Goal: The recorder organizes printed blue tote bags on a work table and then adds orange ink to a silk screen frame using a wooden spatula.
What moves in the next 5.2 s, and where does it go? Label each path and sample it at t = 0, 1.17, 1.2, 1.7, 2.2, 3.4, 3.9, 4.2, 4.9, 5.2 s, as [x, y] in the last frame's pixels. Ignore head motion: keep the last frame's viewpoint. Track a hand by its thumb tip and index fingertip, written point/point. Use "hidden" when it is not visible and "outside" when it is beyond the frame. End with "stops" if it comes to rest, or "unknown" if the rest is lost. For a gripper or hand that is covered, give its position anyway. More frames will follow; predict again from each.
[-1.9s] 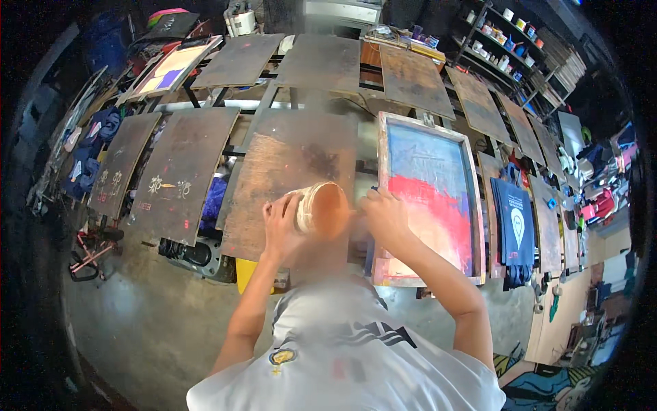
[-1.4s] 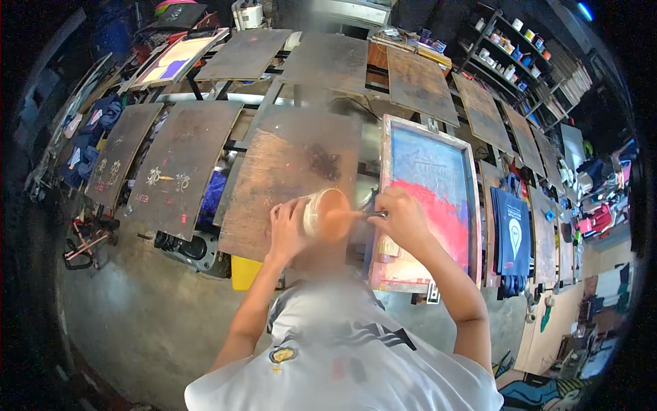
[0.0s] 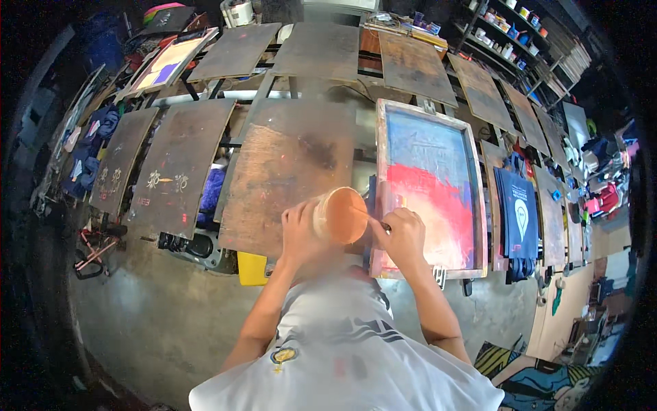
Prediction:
tub of orange ink: [339, 217] [315, 207] stops
wooden spatula: [371, 218] [455, 208] [459, 211] [474, 244] [473, 246] [458, 236] [443, 235] [433, 233] hidden hidden
left hand: [337, 239]/[316, 201] [321, 244]/[297, 235] [323, 246]/[301, 238] [359, 241]/[354, 237] [356, 241]/[352, 238] [367, 242]/[362, 239] [372, 242]/[364, 239] [381, 245]/[369, 237] [377, 221]/[365, 220] [377, 222]/[364, 221]
right hand: [373, 224]/[385, 225] [455, 234]/[445, 234] [457, 236]/[448, 235] [478, 244]/[473, 246] [478, 244]/[474, 243] [463, 235]/[462, 233] [447, 234]/[448, 230] [438, 231]/[439, 228] [425, 235]/[427, 232] [420, 234]/[421, 228]

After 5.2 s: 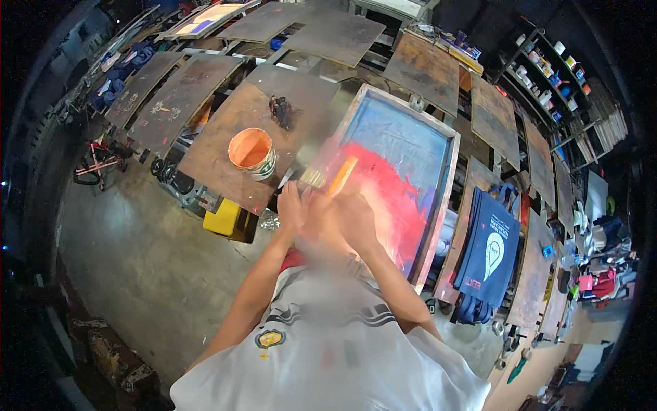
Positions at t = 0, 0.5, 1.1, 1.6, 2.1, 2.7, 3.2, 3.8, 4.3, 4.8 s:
wooden spatula: hidden hidden hidden [332, 199] [343, 210] [348, 222] [356, 208] [335, 202] [385, 218] [267, 132]
left hand: [309, 189]/[298, 185] [309, 189]/[298, 185] [311, 189]/[300, 185] [311, 190]/[300, 185] [311, 190]/[300, 185] [314, 191]/[303, 185] [313, 191]/[302, 184] [314, 193]/[304, 185] [311, 200]/[303, 185] [296, 216]/[299, 202]
right hand: [335, 207]/[337, 201] [344, 203]/[346, 199] [333, 204]/[333, 197] [336, 207]/[339, 202] [350, 212]/[352, 207] [354, 222]/[358, 221] [364, 205]/[367, 203] [344, 199]/[346, 196] [416, 221]/[411, 222] [295, 118]/[295, 117]

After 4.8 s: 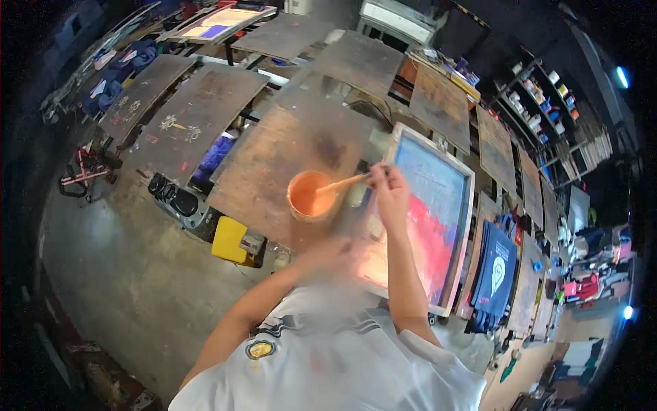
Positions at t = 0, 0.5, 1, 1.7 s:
wooden spatula: [345, 183] [315, 183] stops
wooden-handled squeegee: [372, 218] [378, 211] [394, 213] [376, 253]
left hand: [355, 259]/[354, 244] [344, 264]/[342, 254] [346, 250]/[339, 245] [372, 270]/[379, 252]
right hand: [379, 173]/[376, 171] [368, 206]/[391, 195] [395, 232]/[403, 227] [393, 274]/[397, 261]

